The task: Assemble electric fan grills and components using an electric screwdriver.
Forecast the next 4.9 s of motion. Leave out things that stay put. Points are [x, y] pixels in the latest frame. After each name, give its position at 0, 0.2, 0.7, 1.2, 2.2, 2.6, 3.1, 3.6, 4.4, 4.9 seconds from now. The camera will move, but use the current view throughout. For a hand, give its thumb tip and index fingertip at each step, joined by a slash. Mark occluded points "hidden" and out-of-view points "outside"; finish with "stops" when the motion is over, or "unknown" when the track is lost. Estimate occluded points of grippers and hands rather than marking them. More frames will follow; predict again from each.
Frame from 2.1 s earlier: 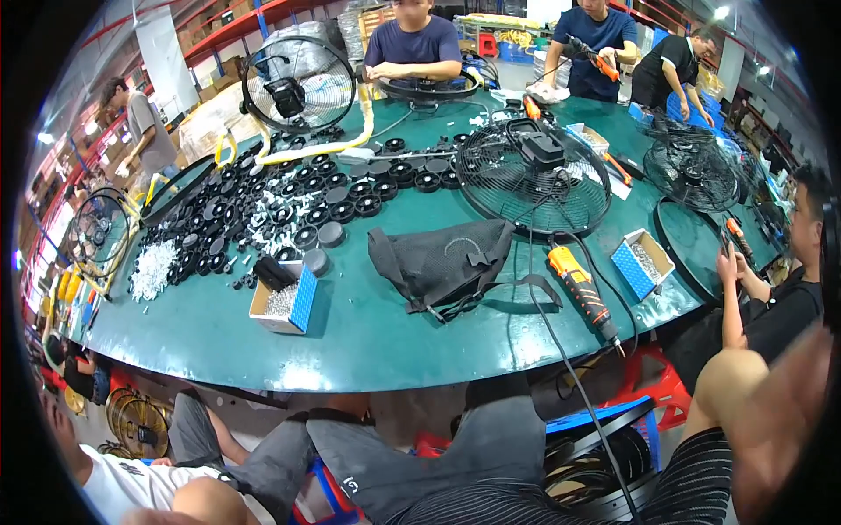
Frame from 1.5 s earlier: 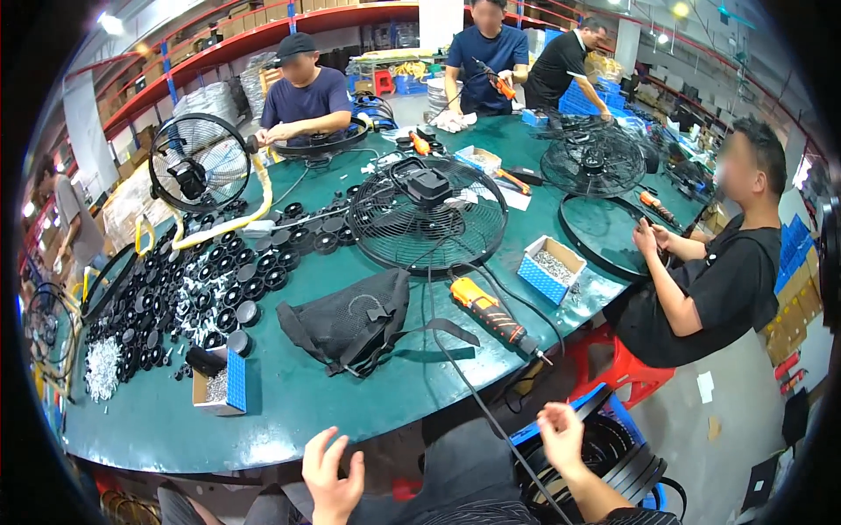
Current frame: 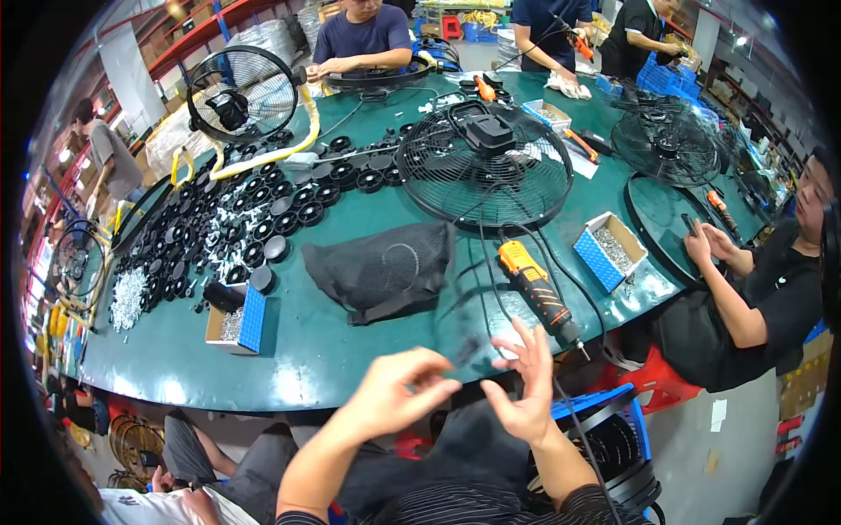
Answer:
black waist bag: [381, 272] [384, 270] [385, 267] [391, 282] [452, 367] [529, 447] [551, 497] [554, 509] hidden hidden
left hand: [445, 383]/[439, 371] [456, 367]/[454, 358] [419, 324]/[423, 301] [411, 359]/[416, 351] [354, 475]/[354, 464] [342, 517]/[334, 504] [339, 495]/[335, 483] [333, 502]/[333, 493] outside outside
right hand: [495, 380]/[534, 323] [474, 345]/[470, 307] [474, 335]/[459, 314] [560, 265]/[548, 273] [622, 351]/[601, 355] [630, 493]/[642, 488] [635, 489]/[631, 500] [597, 518]/outside [535, 502]/[532, 513] [521, 501]/[519, 512]

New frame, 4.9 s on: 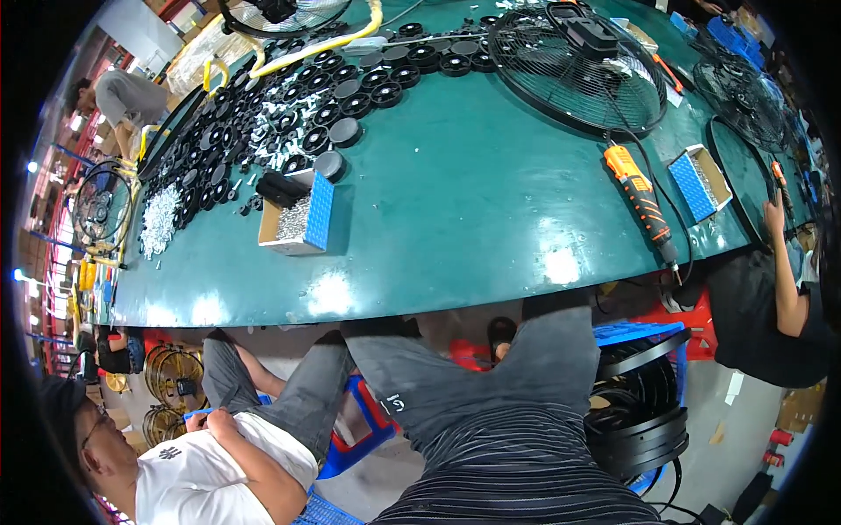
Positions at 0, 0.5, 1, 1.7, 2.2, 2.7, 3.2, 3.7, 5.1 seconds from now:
left hand: [336, 477]/[338, 473] [370, 453]/[377, 454] [401, 447]/[408, 450] [499, 417]/[493, 411] [496, 425]/[492, 413] [439, 446]/[439, 435] [407, 445]/[404, 452] [480, 407]/[475, 396] [424, 262]/[405, 244]
right hand: [570, 424]/[566, 436] [589, 451]/[581, 464] [598, 406]/[594, 425] [520, 414]/[520, 397] [512, 422]/[513, 402] [494, 430]/[498, 416] [482, 428]/[482, 420] [505, 407]/[501, 396] [586, 46]/[609, 29]

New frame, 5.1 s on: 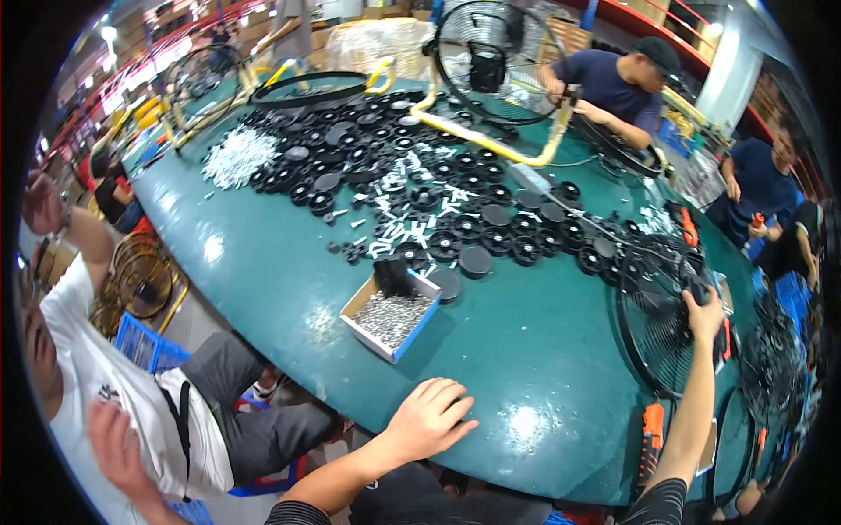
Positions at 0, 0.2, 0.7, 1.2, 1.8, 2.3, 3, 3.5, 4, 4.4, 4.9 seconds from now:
black fan grill with motor: [670, 315] [664, 306] [658, 277] [496, 223] [495, 202] stops
left hand: [471, 422]/[468, 402] [472, 422]/[468, 403] [473, 421]/[471, 406] [459, 425]/[458, 410] [456, 416]/[456, 396] [446, 386]/[449, 364] [454, 509]/[465, 499] [460, 493]/[472, 483] [448, 485]/[448, 472] [424, 487]/[422, 476] [427, 485]/[421, 477]
right hand: [682, 295]/[706, 286] [686, 291]/[709, 282] [669, 243]/[696, 218] [498, 185]/[529, 161] [495, 223]/[522, 189] [529, 455]/[553, 437] [528, 469]/[550, 469] outside [548, 515]/[554, 511] [489, 494]/[494, 495] outside

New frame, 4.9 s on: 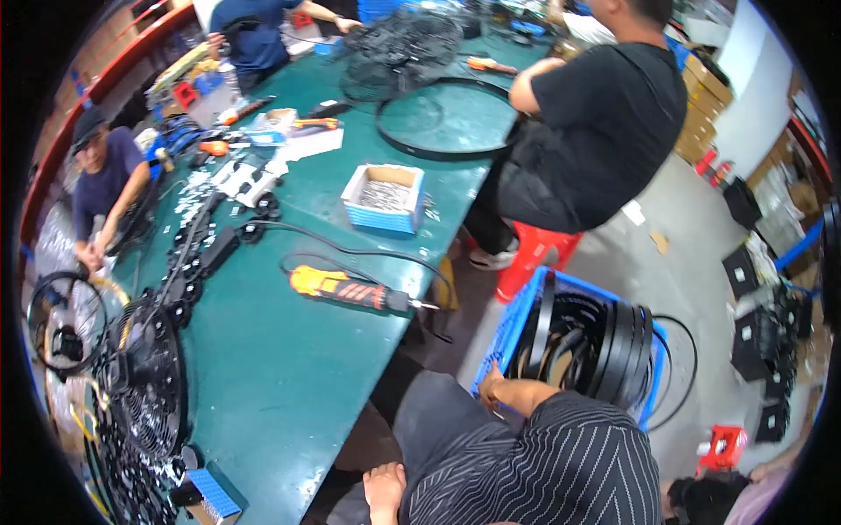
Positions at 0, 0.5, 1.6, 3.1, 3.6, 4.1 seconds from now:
black fan rim ring: [541, 328] [565, 330] [325, 378] [243, 461] [250, 437] [262, 491]
blue crate of black rings: [576, 354] [506, 394] stops
left hand: [401, 469]/[396, 471] [403, 456]/[398, 459] [367, 480]/[368, 439] [331, 522]/[322, 509] outside/[322, 516] [326, 506]/[330, 502]
right hand: [490, 404]/[488, 395] [536, 346]/[561, 323] [686, 428]/[671, 380] [407, 382]/[412, 413] [406, 400]/[412, 407] [413, 351]/[419, 368]

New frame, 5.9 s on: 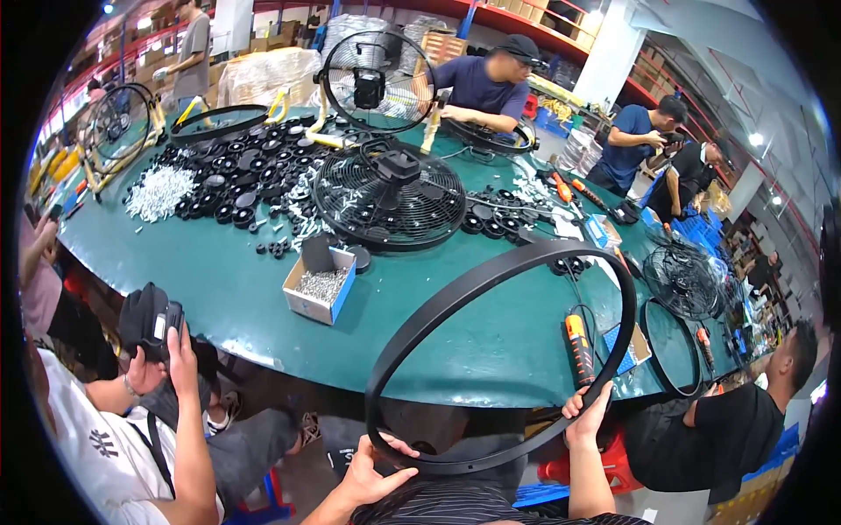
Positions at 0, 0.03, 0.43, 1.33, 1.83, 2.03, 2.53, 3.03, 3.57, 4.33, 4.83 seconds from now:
black fan rim ring: [501, 356] [501, 356] [483, 354] [476, 376] [503, 312] [491, 313] [471, 320] [486, 344] [492, 324] [508, 339] [477, 366]
left hand: [415, 472]/[394, 438] [414, 471]/[395, 439] [380, 445]/[371, 414] [314, 373]/[318, 345] [426, 379]/[423, 328] [443, 388]/[434, 331] [371, 329]/[368, 305] [347, 309]/[363, 298] [454, 437]/[414, 345] [442, 482]/[420, 437] [453, 465]/[418, 436]
right hand: [616, 383]/[585, 394] [617, 383]/[586, 394] [608, 393]/[582, 404] [591, 345]/[571, 350] [598, 354]/[593, 363] [590, 361]/[583, 373] [575, 383]/[554, 393] [564, 416]/[522, 422] [542, 424]/[522, 425] [557, 418]/[547, 412] [577, 403]/[573, 410]

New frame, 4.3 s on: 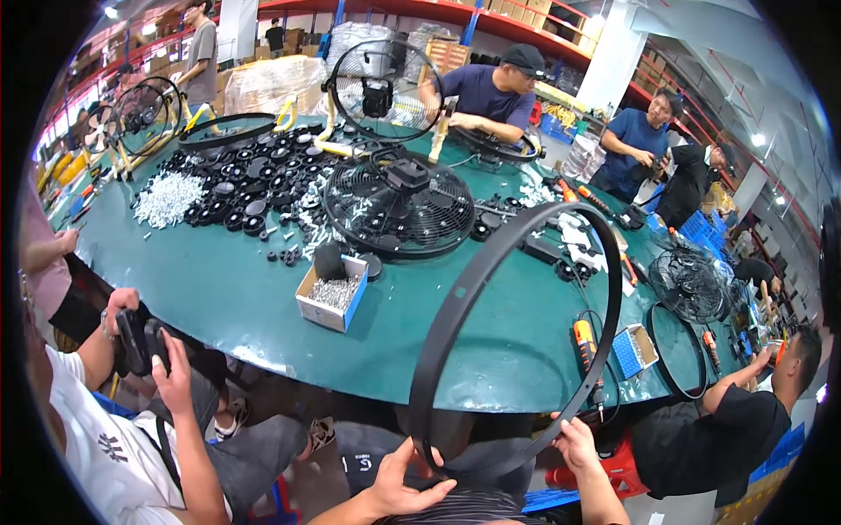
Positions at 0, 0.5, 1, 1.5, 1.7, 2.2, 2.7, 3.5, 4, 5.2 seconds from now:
black fan rim ring: [516, 344] [486, 371] [492, 368] [494, 370] [485, 370] stops
small stack of black plastic plates: hidden hidden [317, 297] [317, 297] [319, 293] [324, 274] [327, 273] [340, 276] [329, 257] [344, 264]
left hand: [454, 485]/[432, 441] [464, 469]/[428, 440] [467, 463]/[439, 439] [318, 332]/[315, 299] [306, 308]/[316, 284] [322, 281]/[327, 274] [321, 280]/[327, 272] [331, 279]/[352, 258] [344, 269]/[344, 246] [353, 274]/[345, 225]
right hand: [565, 421]/[555, 416] [585, 406]/[581, 413] [593, 399]/[601, 371] [578, 384]/[598, 368] [572, 386]/[592, 369] stops

